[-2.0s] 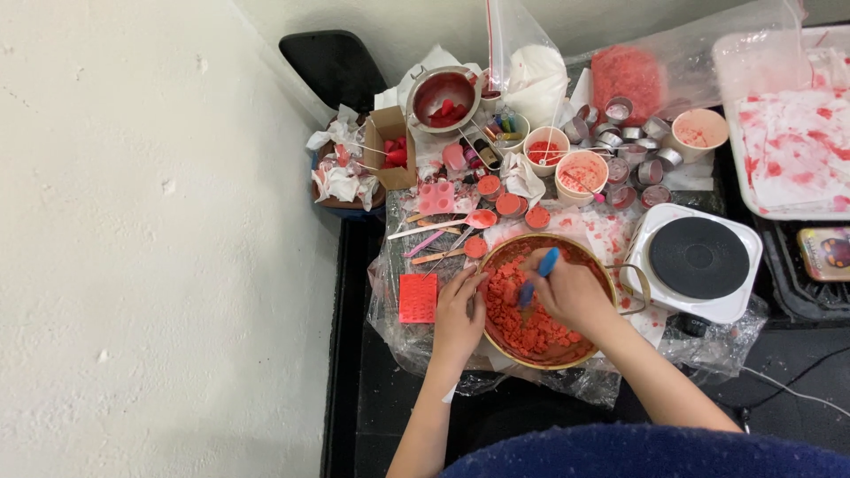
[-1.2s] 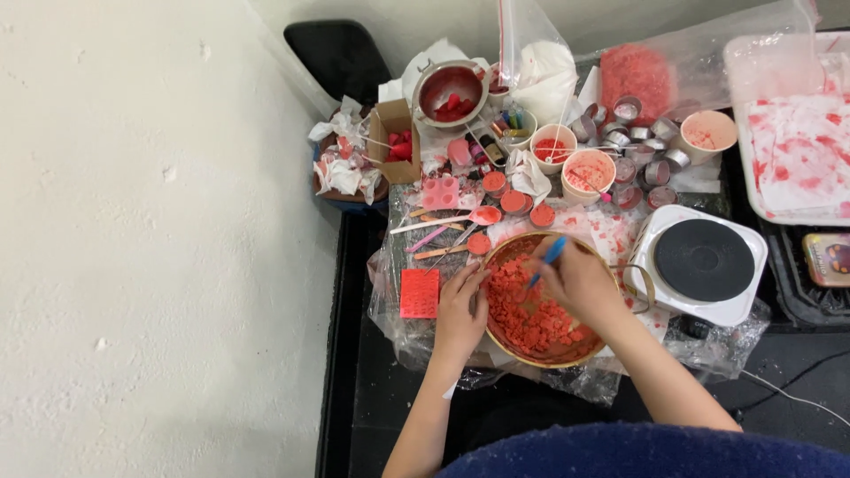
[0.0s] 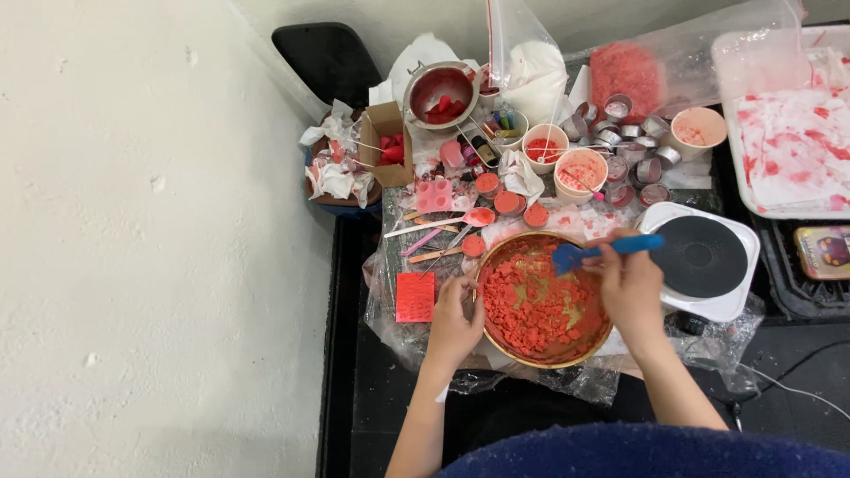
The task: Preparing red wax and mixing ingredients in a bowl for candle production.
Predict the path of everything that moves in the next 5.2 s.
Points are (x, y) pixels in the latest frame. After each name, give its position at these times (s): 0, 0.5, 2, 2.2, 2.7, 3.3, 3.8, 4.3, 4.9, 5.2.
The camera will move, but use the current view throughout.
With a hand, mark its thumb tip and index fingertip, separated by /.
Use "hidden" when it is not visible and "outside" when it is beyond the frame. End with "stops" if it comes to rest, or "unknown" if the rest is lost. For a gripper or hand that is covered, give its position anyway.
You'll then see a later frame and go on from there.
blue silicone spatula: (607, 251) (549, 237) (632, 320) (571, 337) (575, 298) (649, 303) (595, 328) (605, 312) (617, 316) (630, 320)
left hand: (480, 298)/(473, 284) (482, 295)/(474, 285) (477, 287)/(478, 270) (478, 287)/(480, 272) (477, 288)/(478, 273) (472, 305)/(464, 277) (476, 302)/(467, 283) (509, 313)/(503, 288) (526, 315)/(524, 309) (534, 316)/(518, 311)
right hand: (606, 246)/(607, 237) (552, 236)/(545, 233) (627, 306)/(622, 312) (579, 325)/(574, 325) (562, 298)/(558, 296) (653, 295)/(663, 275) (589, 324)/(587, 315) (628, 303)/(623, 299) (642, 308)/(636, 305) (651, 311)/(645, 310)

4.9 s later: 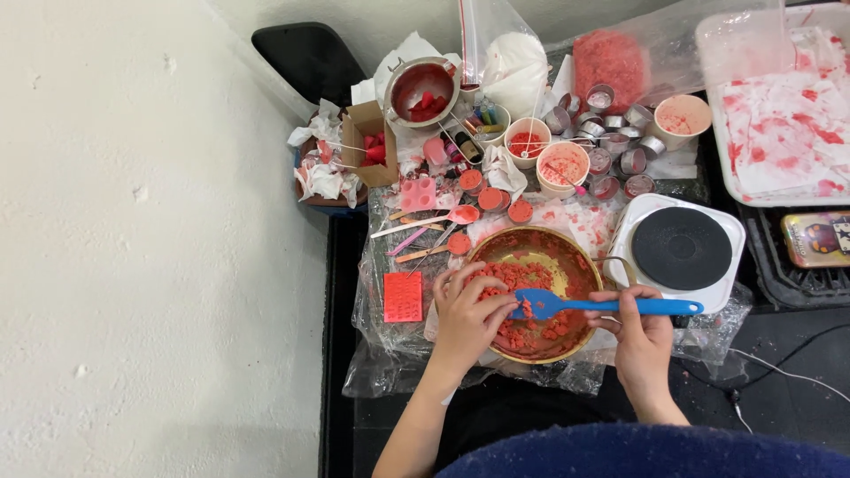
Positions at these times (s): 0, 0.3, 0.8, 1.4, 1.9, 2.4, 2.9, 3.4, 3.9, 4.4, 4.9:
gold metal pot: (534, 295) (534, 295) (534, 295) (530, 293) (600, 268) (730, 236) (744, 227) (742, 227) (733, 230) stops
blue silicone spatula: (604, 305) (618, 309) (606, 318) (609, 322) (710, 301) (829, 281) (827, 280) (806, 272) stops
left hand: (512, 309)/(510, 303) (519, 309)/(503, 306) (505, 305)/(487, 309) (447, 308)/(439, 275) (495, 279)/(496, 240) (613, 250)/(618, 204) (612, 243)/(614, 194) (622, 253)/(621, 206) (580, 235)/(584, 220) (576, 290)/(575, 249) (569, 285)/(573, 267)
right hand: (629, 297)/(623, 294) (638, 300)/(632, 299) (620, 319)/(613, 308) (617, 326)/(608, 323) (723, 296)/(755, 281) (827, 277)/outside (813, 261)/outside outside (778, 261)/(797, 260) (779, 222)/(786, 204) (757, 221)/(777, 201)

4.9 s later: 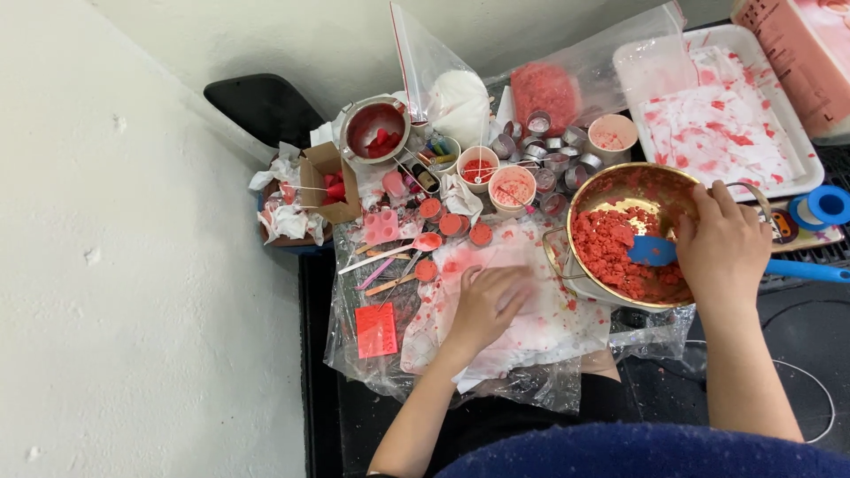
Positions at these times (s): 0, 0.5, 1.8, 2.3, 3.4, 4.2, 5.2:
small steel melting pot with wire handle: (376, 129) (376, 129) (376, 129) (376, 129) (389, 125) (487, 305) (490, 297)
small red wax piece: hidden hidden hidden hidden hidden (482, 314) (493, 295)
left hand: (528, 299)/(530, 281) (563, 270)/(562, 258) (616, 331)/(606, 256) (658, 237)/(670, 217) (416, 181)/(394, 169) (451, 378)/(450, 343) (480, 298)/(488, 293)
right hand: (687, 222)/(701, 203) (687, 218)/(696, 214) (617, 247)/(577, 210) (764, 238)/(713, 197) (790, 239)/(768, 225) (723, 257)/(738, 221) (646, 265)/(650, 235)

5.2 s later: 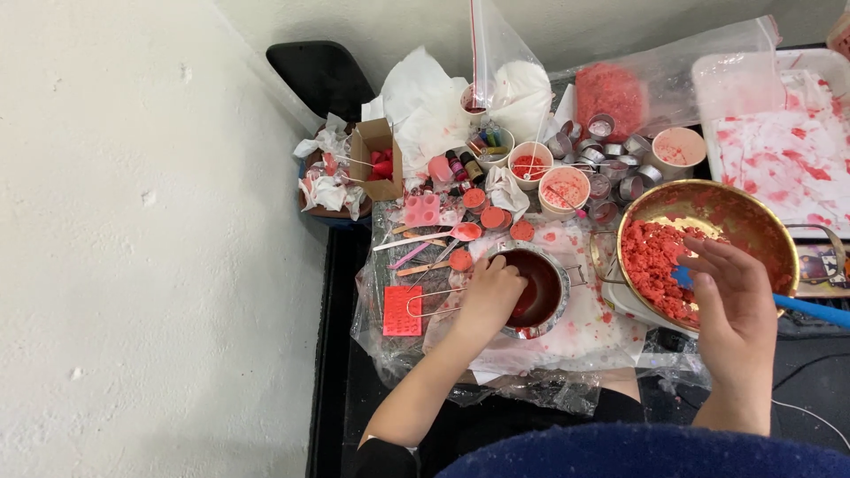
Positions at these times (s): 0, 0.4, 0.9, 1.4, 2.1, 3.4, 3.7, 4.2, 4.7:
small red wax piece: (528, 286) (536, 277) (529, 284) (511, 286) (531, 292) (547, 286) (540, 300) (518, 298) (507, 292)
black-handled scissors: hidden hidden hidden hidden hidden (456, 231) (448, 235) (501, 278) (513, 259)
left hand: (511, 288)/(519, 284) (530, 288)/(522, 278) (532, 302)/(526, 277) (512, 297)/(501, 275) (426, 267)/(425, 259) (453, 241)/(448, 234) (441, 240)/(431, 234) (513, 334)/(502, 326) (516, 304)/(494, 293)
right hand: (700, 276)/(710, 245) (699, 269)/(710, 252) (698, 281)/(690, 235) (517, 303)/(519, 272) (535, 299)/(538, 283) (546, 291)/(543, 275) (551, 297)/(536, 287) (500, 306)/(487, 281) (517, 267)/(499, 255)

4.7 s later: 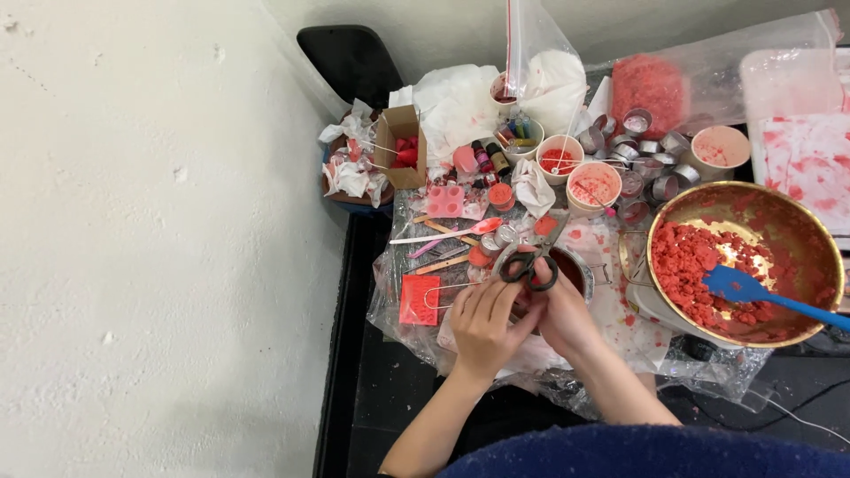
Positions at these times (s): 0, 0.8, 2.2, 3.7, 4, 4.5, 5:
small red wax piece: (529, 287) (511, 275) (545, 285) (540, 280) (538, 278) (531, 276) (528, 276)
black-handled scissors: (537, 255) (567, 308) (565, 337) (560, 338) (555, 337) (550, 340) (559, 339)
left hand: (539, 299)/(517, 286) (512, 281)/(504, 258) (543, 298)/(531, 283) (535, 290)/(535, 273) (535, 289)/(530, 272) (530, 284)/(524, 273) (525, 282)/(526, 266)
right hand: (541, 262)/(521, 250) (566, 337)/(555, 298) (558, 361)/(558, 354) (548, 364)/(550, 351) (542, 364)/(547, 352) (536, 369)/(543, 355) (542, 369)/(551, 351)

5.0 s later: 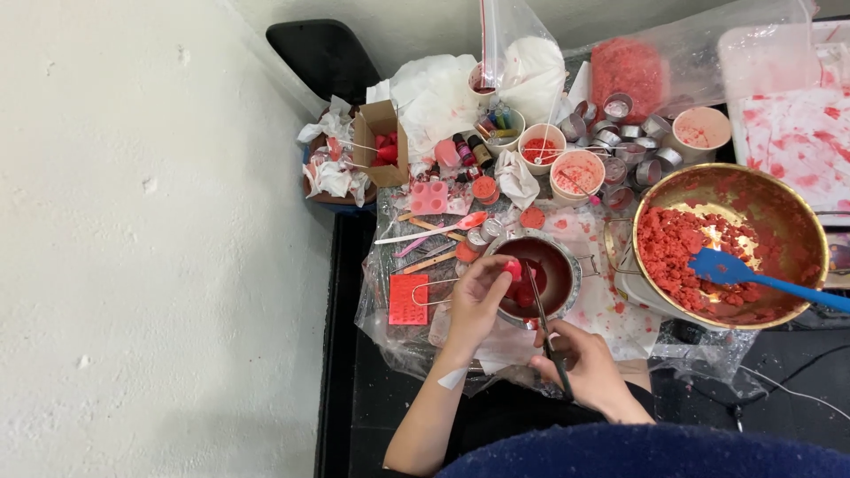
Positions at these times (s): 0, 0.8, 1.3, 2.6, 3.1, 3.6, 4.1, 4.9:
small red wax piece: (511, 270) (515, 273) (512, 270) (519, 277) (518, 275) (522, 282) (532, 287) (528, 286)
black-handled scissors: (546, 331) (551, 315) (550, 311) (554, 317) (554, 325) (559, 333) (553, 333) (551, 334)
left hand: (509, 276)/(509, 260) (510, 281)/(518, 262) (509, 273)/(516, 262) (510, 284)/(510, 261) (510, 282)/(512, 270) (515, 288)/(513, 279) (526, 296)/(523, 288) (520, 292)/(517, 281)
right hand: (531, 362)/(539, 344) (534, 340)/(560, 317) (546, 333)/(566, 308) (550, 343)/(568, 321) (546, 348)/(563, 330) (539, 361)/(562, 333) (540, 350)/(551, 334) (536, 351)/(548, 350)

